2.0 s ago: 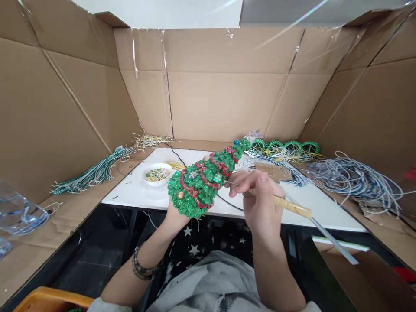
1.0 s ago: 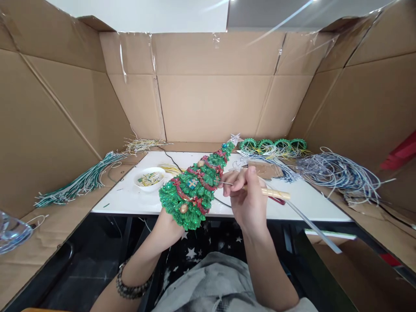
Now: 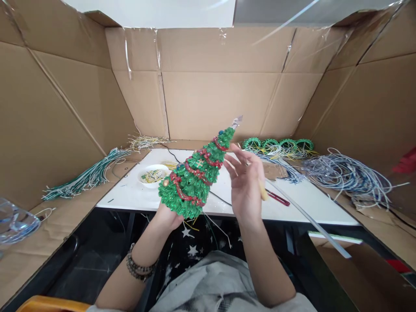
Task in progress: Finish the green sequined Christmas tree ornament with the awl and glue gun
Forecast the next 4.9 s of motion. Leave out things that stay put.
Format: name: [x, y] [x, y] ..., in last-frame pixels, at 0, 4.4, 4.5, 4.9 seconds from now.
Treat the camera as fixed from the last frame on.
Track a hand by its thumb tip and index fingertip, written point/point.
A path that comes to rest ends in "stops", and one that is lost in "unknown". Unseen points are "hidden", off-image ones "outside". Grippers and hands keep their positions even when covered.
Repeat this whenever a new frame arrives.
green sequined Christmas tree ornament: hidden [194, 154] [194, 154] [205, 165]
wooden-handled awl: [261, 187] hidden hidden [228, 184]

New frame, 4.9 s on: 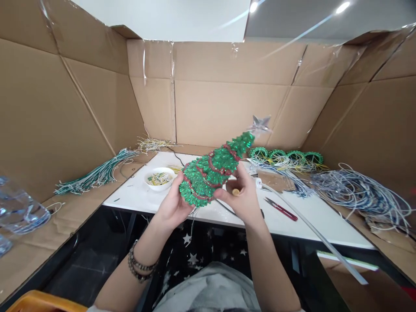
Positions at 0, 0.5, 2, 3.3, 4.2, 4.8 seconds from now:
green sequined Christmas tree ornament: [213, 171] [205, 168] [160, 151] [155, 153] stops
wooden-handled awl: [237, 192] [226, 179] [193, 175] hidden hidden [212, 177]
yellow and white LED wire: hidden hidden hidden [192, 174] [195, 167] [208, 158]
left hand: [184, 170]/[196, 166] [176, 167]/[193, 162] [140, 161]/[150, 148] [139, 164]/[142, 151] [141, 164]/[145, 151] [139, 163]/[143, 148]
right hand: [208, 188]/[220, 156] [207, 172]/[214, 163] [177, 171]/[190, 149] [199, 171]/[202, 168] [204, 156]/[204, 159] [229, 149]/[224, 146]

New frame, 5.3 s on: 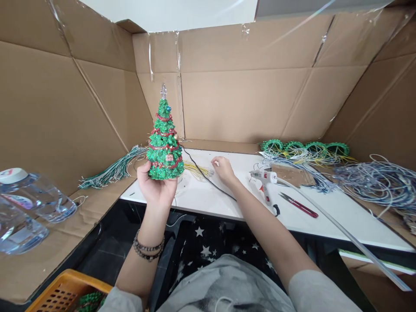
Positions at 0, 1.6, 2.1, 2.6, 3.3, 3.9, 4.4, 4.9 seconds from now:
green sequined Christmas tree ornament: [164, 146] [192, 157] [197, 160] [198, 163] [204, 171] [215, 183] [220, 183] [227, 183]
yellow and white LED wire: [203, 169] [251, 183] [249, 207] [247, 229] [232, 215] hidden hidden hidden
left hand: [150, 157]/[154, 142] [178, 169]/[178, 155] [181, 174]/[182, 154] [195, 184]/[184, 161] [199, 200]/[186, 180] [229, 210]/[231, 194] [205, 241]/[236, 221] [214, 204]/[227, 197]
right hand: [207, 160]/[210, 158] [279, 223]/[290, 210] unknown

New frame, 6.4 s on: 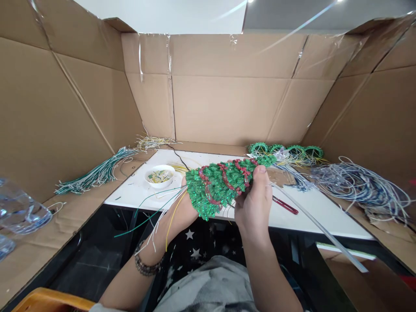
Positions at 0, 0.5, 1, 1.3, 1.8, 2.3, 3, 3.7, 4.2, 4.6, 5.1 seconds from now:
green sequined Christmas tree ornament: [222, 181] [221, 182] [222, 181] [228, 184] [242, 183] [240, 182] [223, 170] [198, 173] [197, 174] [204, 178] [204, 177]
yellow and white LED wire: hidden hidden hidden hidden hidden hidden hidden hidden [224, 187] [238, 183] [234, 185]
left hand: [213, 196]/[223, 190] [207, 199]/[224, 198] [220, 195]/[223, 191] [224, 202]/[226, 197] [209, 190]/[207, 199] [184, 185]/[181, 195] [193, 170]/[202, 171] [178, 174]/[184, 166] [183, 181]/[183, 167] [185, 175]/[199, 167] [185, 173]/[205, 167]
right hand: [259, 165]/[246, 167] [253, 162]/[242, 169] [243, 170]/[244, 172] [247, 173]/[251, 174] [271, 173]/[263, 177] [267, 168]/[256, 173] [242, 152]/[246, 151] unknown

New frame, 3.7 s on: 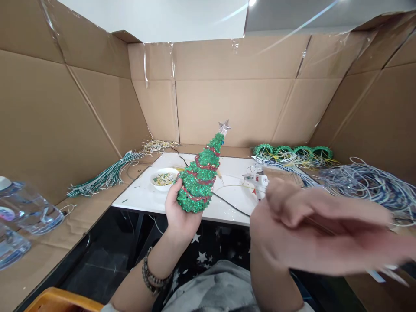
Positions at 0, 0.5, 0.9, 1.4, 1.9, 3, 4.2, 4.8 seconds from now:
green sequined Christmas tree ornament: [202, 176] [201, 177] [208, 181] [208, 180] [210, 181] hidden [201, 182] hidden
yellow and white LED wire: hidden [227, 190] [241, 186] [237, 188] [285, 223] [277, 222] [268, 219] [277, 226]
left hand: [182, 177]/[188, 169] [187, 184]/[187, 170] [189, 178]/[203, 170] [189, 176]/[209, 170] [190, 177]/[209, 170] unknown

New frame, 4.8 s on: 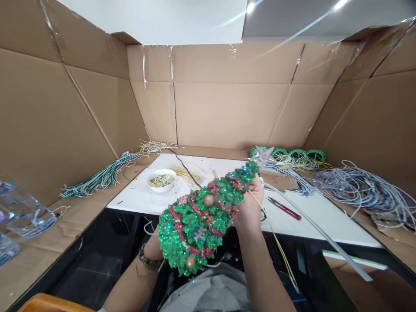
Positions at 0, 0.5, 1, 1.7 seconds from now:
green sequined Christmas tree ornament: hidden hidden [165, 175] [207, 174]
yellow and white LED wire: [271, 227] [273, 229] [272, 230] [248, 218]
right hand: [230, 177]/[239, 178] [232, 178]/[240, 179] [234, 177]/[243, 178] [224, 170]/[232, 174]

